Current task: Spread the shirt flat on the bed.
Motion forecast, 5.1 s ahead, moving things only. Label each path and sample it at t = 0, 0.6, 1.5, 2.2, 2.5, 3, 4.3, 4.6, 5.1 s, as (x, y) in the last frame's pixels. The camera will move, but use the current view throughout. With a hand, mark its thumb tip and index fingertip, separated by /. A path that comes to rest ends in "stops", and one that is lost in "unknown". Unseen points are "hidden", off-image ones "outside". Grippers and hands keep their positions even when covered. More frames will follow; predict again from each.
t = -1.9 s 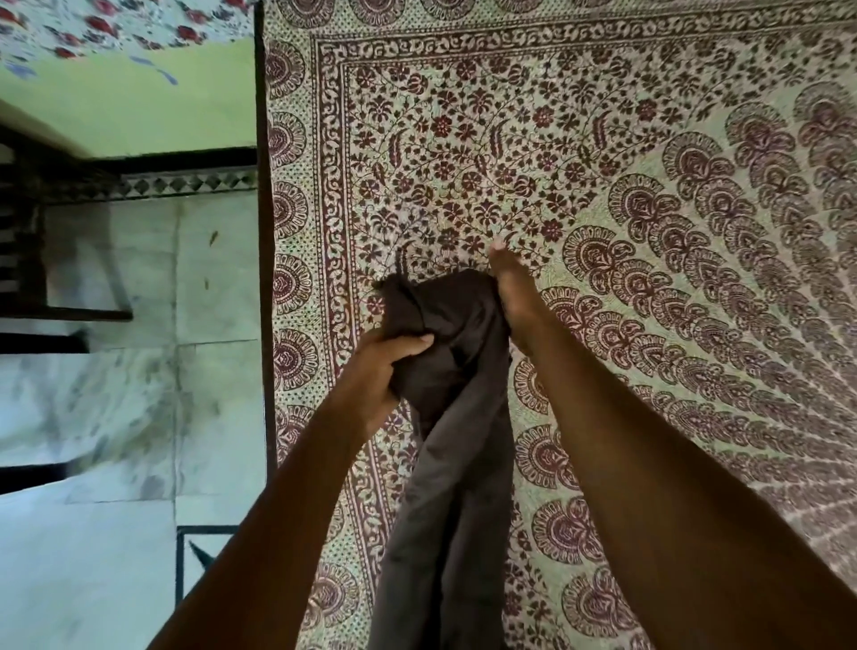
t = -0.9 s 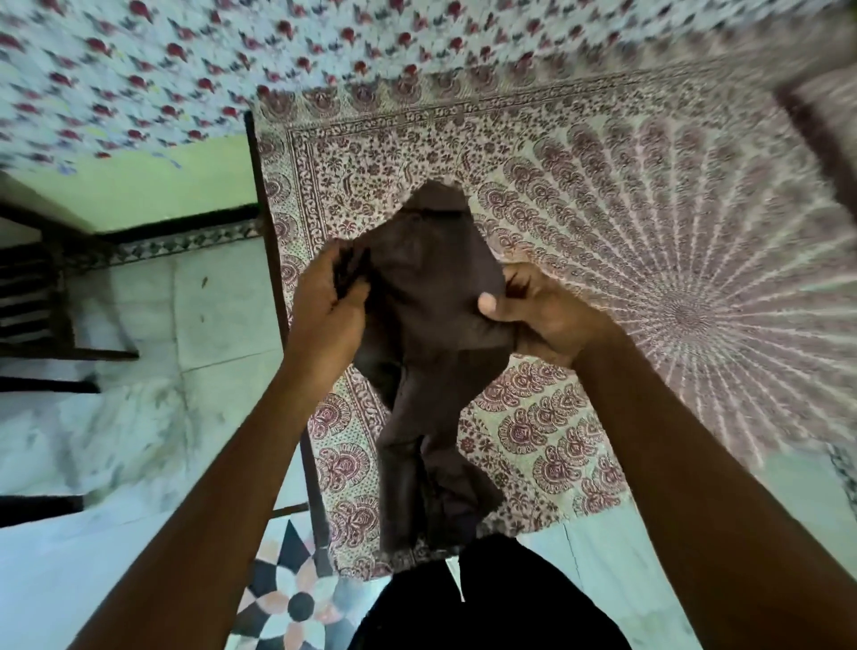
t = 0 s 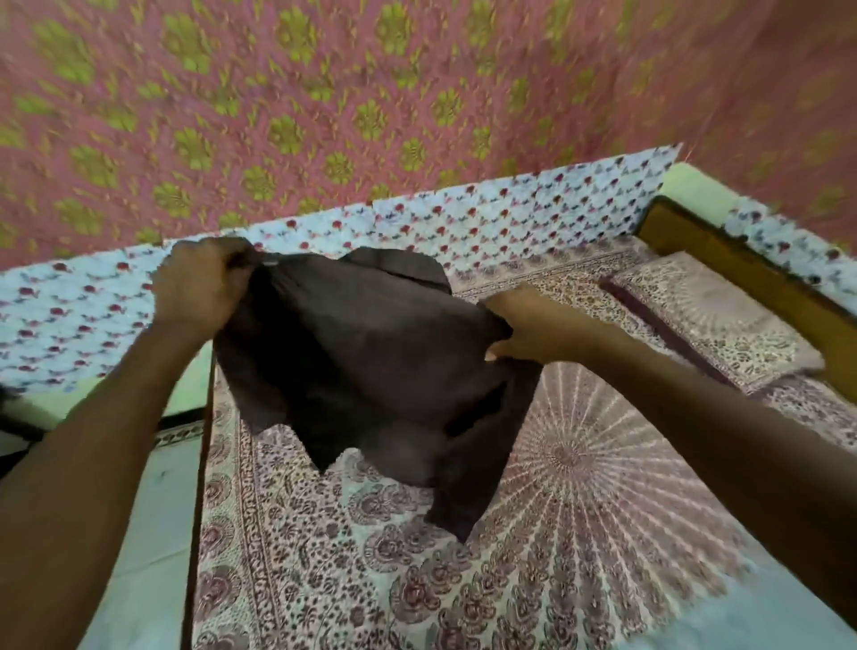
dark brown long-sleeved shirt: (382, 369) (495, 337) (609, 374) (761, 474) (723, 483) (619, 419) (536, 407) (530, 400) (513, 400)
left hand: (254, 256)/(252, 259) (353, 240)/(339, 262) (408, 293)/(400, 308) (540, 371)/(526, 377) (514, 362)/(497, 362) (455, 348)/(438, 353) (466, 361)/(453, 369) (445, 357)/(442, 359) (423, 343)/(419, 346)
right hand: (488, 354)/(492, 330) (668, 230)/(660, 239) (766, 254)/(761, 258) outside (828, 288)/(850, 289) (707, 293)/(709, 293) (560, 342)/(553, 340) (550, 329)/(545, 327) (532, 319)/(531, 320)

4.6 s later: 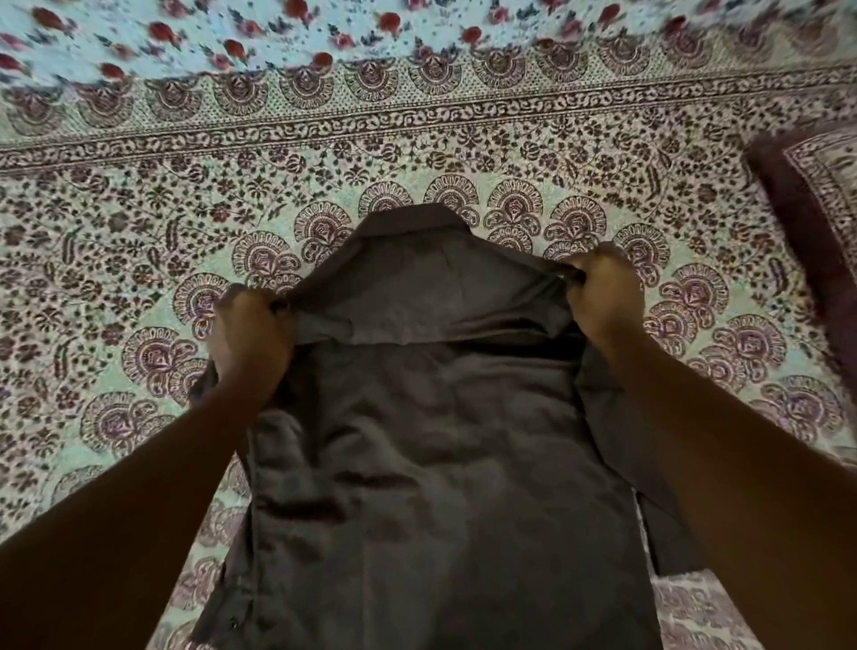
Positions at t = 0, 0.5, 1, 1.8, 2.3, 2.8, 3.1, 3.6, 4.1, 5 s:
dark brown long-sleeved shirt: (449, 469) (429, 429) (419, 423) (421, 404) (439, 397) (448, 391) (448, 398) (441, 444) (437, 470) (437, 466)
left hand: (280, 314)/(277, 315) (255, 251)/(253, 255) (264, 269)/(253, 244) (372, 216)/(357, 180) (398, 297)/(365, 250) (394, 295)/(365, 249) (394, 295)/(366, 250) (375, 419)/(357, 371) (252, 446)/(229, 422) (330, 442)/(303, 400)
right hand: (575, 279)/(564, 266) (545, 230)/(543, 230) (483, 263)/(496, 227) (447, 213)/(444, 174) (455, 262)/(476, 222) (515, 259)/(554, 230) (498, 309)/(524, 270) (497, 382)/(518, 339) (414, 430)/(429, 384) (484, 420)/(512, 380)

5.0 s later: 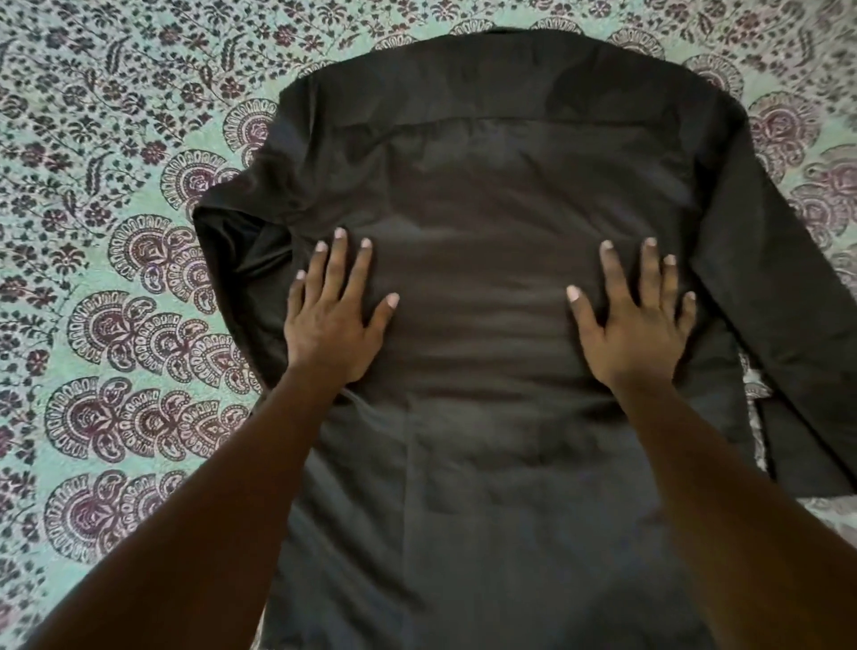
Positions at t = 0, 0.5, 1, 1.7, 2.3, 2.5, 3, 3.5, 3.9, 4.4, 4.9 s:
dark brown long-sleeved shirt: (502, 355) (502, 353) (507, 356) (507, 373) stops
left hand: (387, 300)/(360, 248) (343, 354)/(312, 316) (176, 409)/(131, 410) (424, 475)/(386, 405) (461, 509)/(410, 438) (452, 618)/(399, 528) outside/(401, 526) outside outside/(318, 610) outside/(527, 602) (689, 645)/(651, 549)
right hand: (575, 292)/(614, 248) (594, 353)/(640, 310) (492, 387)/(514, 337) (481, 438)/(510, 381) (540, 437)/(572, 383) (681, 504)/(737, 469) (593, 594)/(639, 540) (549, 644)/(597, 585) (550, 634)/(590, 569) (648, 644)/(682, 579) (713, 603)/(736, 542)

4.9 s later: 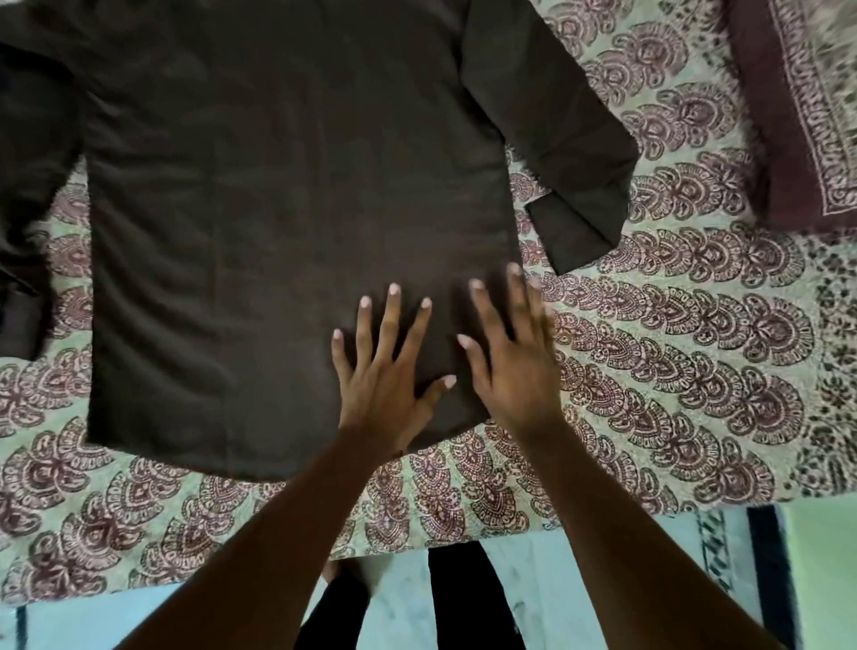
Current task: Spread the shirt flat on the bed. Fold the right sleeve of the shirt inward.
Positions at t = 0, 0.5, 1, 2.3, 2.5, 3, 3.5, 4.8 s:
dark brown long-sleeved shirt: (301, 194) (301, 194) (302, 160) outside outside outside (342, 73) (342, 73)
left hand: (453, 374)/(420, 304) (471, 403)/(425, 299) (509, 271)/(495, 257) outside outside outside outside outside
right hand: (465, 335)/(480, 284) (536, 289)/(553, 267) (627, 188)/(634, 179) outside outside outside outside outside

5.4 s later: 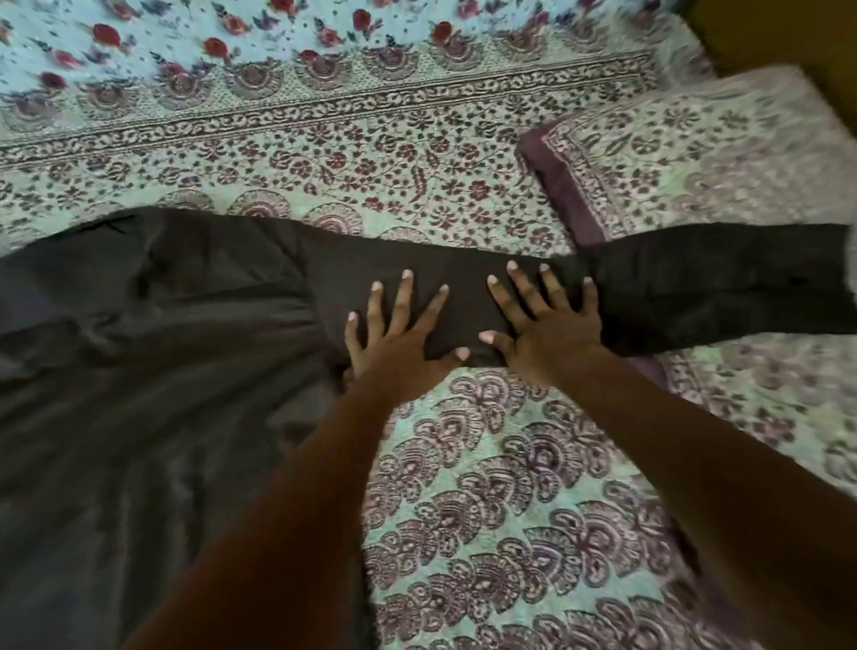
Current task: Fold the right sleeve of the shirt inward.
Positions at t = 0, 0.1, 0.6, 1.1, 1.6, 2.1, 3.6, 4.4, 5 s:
dark brown long-sleeved shirt: (161, 429) (161, 429) (161, 429) (161, 429) (161, 429) (161, 429) outside (79, 635) (79, 635)
left hand: (466, 349)/(444, 289) (472, 351)/(447, 287) (471, 349)/(445, 287) (469, 348)/(446, 286) (299, 464)/(255, 425) (242, 448)/(210, 400) outside outside outside
right hand: (482, 328)/(493, 275) (510, 334)/(522, 276) (651, 315)/(697, 237) (661, 295)/(722, 238) (326, 355)/(335, 305) (319, 549)/(289, 478) outside outside (205, 648)/(275, 571)

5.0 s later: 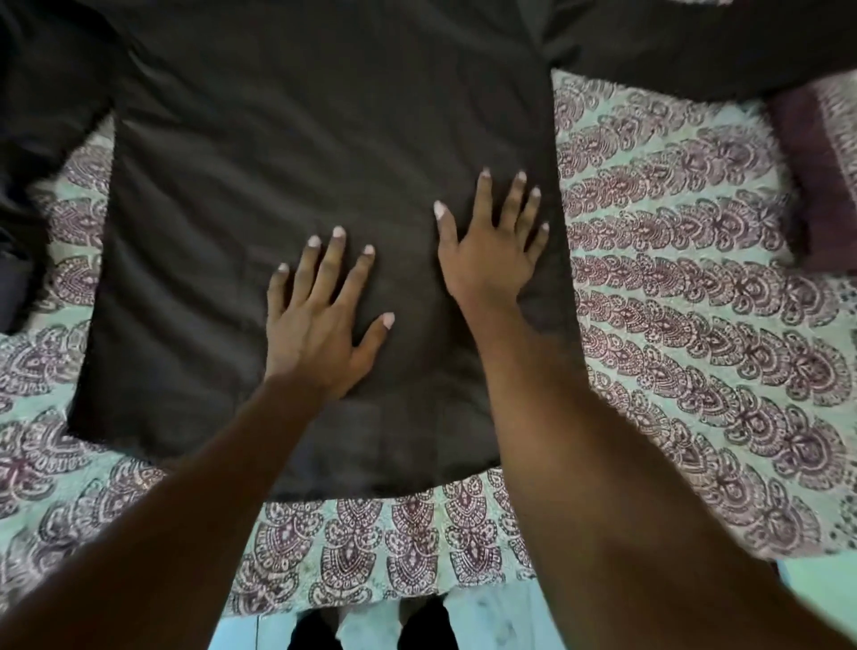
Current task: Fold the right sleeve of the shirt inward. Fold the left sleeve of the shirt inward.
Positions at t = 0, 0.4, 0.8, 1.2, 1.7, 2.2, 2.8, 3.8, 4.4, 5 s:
dark brown long-sleeved shirt: (335, 194) (335, 194) (335, 194) (335, 194) (335, 194) (335, 194) (335, 194) (228, 98) (172, 83) (13, 4)
left hand: (384, 316)/(361, 254) (357, 460)/(342, 404) (247, 392)/(212, 327) (188, 389)/(159, 331) (93, 370)/(115, 338) (135, 290)/(137, 225) (156, 135)/(151, 83) outside outside outside
right hand: (443, 211)/(491, 181) (488, 394)/(552, 360) (461, 333)/(511, 296) (362, 337)/(404, 281) (196, 381)/(212, 320) (160, 350)/(171, 335) (171, 225)/(145, 170) outside outside outside

